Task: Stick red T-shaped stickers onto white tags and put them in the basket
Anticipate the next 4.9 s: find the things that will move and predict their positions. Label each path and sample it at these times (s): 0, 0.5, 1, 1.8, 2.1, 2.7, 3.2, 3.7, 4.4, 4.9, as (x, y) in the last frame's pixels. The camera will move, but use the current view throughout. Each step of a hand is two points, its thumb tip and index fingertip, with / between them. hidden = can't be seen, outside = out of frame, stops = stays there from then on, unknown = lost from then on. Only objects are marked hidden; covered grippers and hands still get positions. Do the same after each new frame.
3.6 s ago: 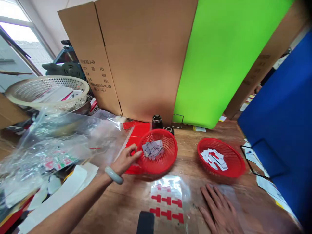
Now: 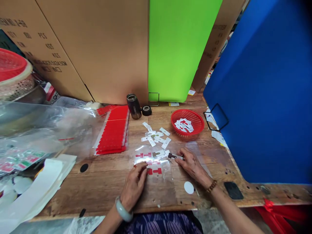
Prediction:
white tag: (176, 157) (155, 170) (146, 173) (146, 163) (148, 162) (147, 161) (149, 160) (150, 179) (153, 180) (153, 180)
red T-shaped sticker: hidden hidden hidden hidden hidden hidden (158, 169) (156, 178) (157, 181) (158, 181)
left hand: (146, 171)/(149, 165) (155, 172)/(155, 172) (148, 172)/(147, 173) (147, 161)/(145, 164) (148, 161)/(146, 163) (149, 161)/(147, 160) (149, 161)/(147, 161) (155, 185)/(154, 174) (158, 187)/(157, 177) (159, 187)/(158, 176)
right hand: (179, 158)/(179, 159) (156, 172)/(159, 173) (162, 163)/(159, 165) (161, 161)/(159, 164) (160, 163)/(158, 163) (161, 166)/(160, 169) (163, 168)/(164, 171) (162, 176)/(164, 178) (163, 179)/(164, 182) (164, 179)/(164, 182)

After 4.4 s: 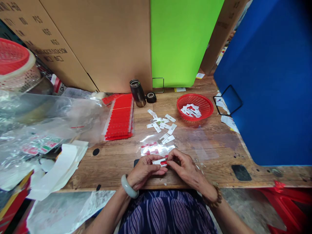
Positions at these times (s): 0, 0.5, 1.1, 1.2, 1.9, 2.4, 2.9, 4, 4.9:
left hand: (164, 167)/(163, 159) (165, 167)/(164, 158) (166, 166)/(165, 158) (166, 165)/(165, 158) (166, 162)/(163, 157) (166, 163)/(162, 158) (164, 163)/(162, 158) (165, 165)/(162, 158) (162, 158)/(160, 153)
right hand: (169, 161)/(170, 163) (170, 160)/(170, 163) (170, 160)/(169, 162) (169, 160)/(169, 162) (170, 160)/(170, 163) (170, 159)/(169, 162) (170, 159)/(169, 161) (163, 162)/(164, 161) (185, 119)/(185, 116)

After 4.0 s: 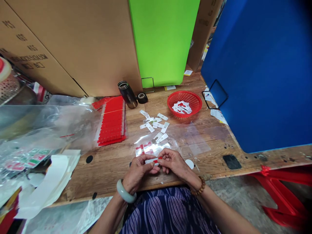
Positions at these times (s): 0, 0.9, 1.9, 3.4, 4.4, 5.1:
white tag: hidden hidden (152, 148) (151, 154) stops
red T-shaped sticker: hidden hidden hidden (159, 157) (158, 158) (164, 162)
left hand: (159, 164)/(156, 158) (155, 157)/(154, 153) (154, 152)/(157, 154) (152, 153)/(151, 155) (153, 155)/(152, 154) (154, 157)/(153, 154)
right hand: (156, 161)/(159, 160) (174, 117)/(175, 113) (151, 146)/(156, 143) (165, 154)/(162, 157) (165, 157)/(164, 161) (169, 159)/(170, 161)

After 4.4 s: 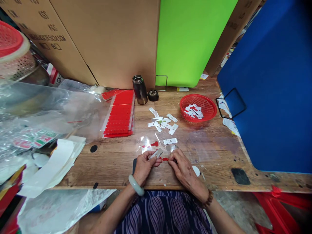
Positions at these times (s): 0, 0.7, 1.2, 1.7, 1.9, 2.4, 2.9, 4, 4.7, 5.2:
white tag: (157, 154) (157, 154) (161, 163) (162, 164) (162, 164) (161, 162) (160, 161) (159, 162) (161, 163) (165, 164)
red T-shaped sticker: (165, 159) (171, 165) (166, 162) (166, 163) (166, 163) (165, 162) (165, 161) (164, 162) (166, 164) (170, 163)
left hand: (160, 156)/(158, 154) (161, 158)/(159, 154) (167, 168)/(166, 159) (168, 169)/(166, 160) (168, 168)/(167, 160) (168, 164)/(165, 159) (167, 162)/(163, 158) (166, 163)/(163, 159) (169, 165)/(166, 161) (170, 166)/(168, 162)
right hand: (172, 160)/(171, 163) (177, 163)/(178, 165) (172, 160)/(172, 162) (172, 161)/(172, 164) (173, 161)/(172, 164) (171, 161)/(171, 163) (171, 161)/(171, 163) (169, 159)/(168, 161) (168, 158)/(168, 162) (171, 168)/(167, 159)

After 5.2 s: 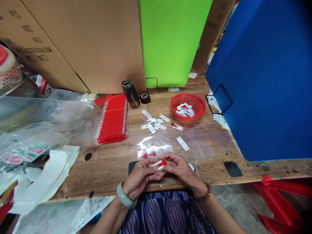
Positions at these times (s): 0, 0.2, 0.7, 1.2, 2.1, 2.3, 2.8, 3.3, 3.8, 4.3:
clear sheet of red T-shaped stickers: (153, 150) (153, 150) (153, 150) (153, 150) (153, 150) (153, 150) (150, 158) stops
white tag: (183, 144) (183, 144) (183, 144) (183, 144) (169, 149) (157, 156) (141, 150) (142, 145) stops
left hand: (162, 166)/(161, 162) (162, 168)/(162, 163) (162, 162)/(160, 159) (161, 161)/(159, 156) (159, 154)/(161, 156) (156, 154)/(161, 156) (141, 151)/(140, 151) (143, 146)/(141, 145) (144, 146)/(143, 143) (145, 145)/(143, 142)
right hand: (164, 168)/(160, 159) (163, 167)/(160, 161) (162, 160)/(161, 158) (185, 126)/(187, 120) (175, 149)/(174, 152) (161, 157)/(160, 162) (157, 145)/(153, 146) (155, 146)/(152, 146) (156, 146)/(154, 148) (156, 149)/(156, 152)

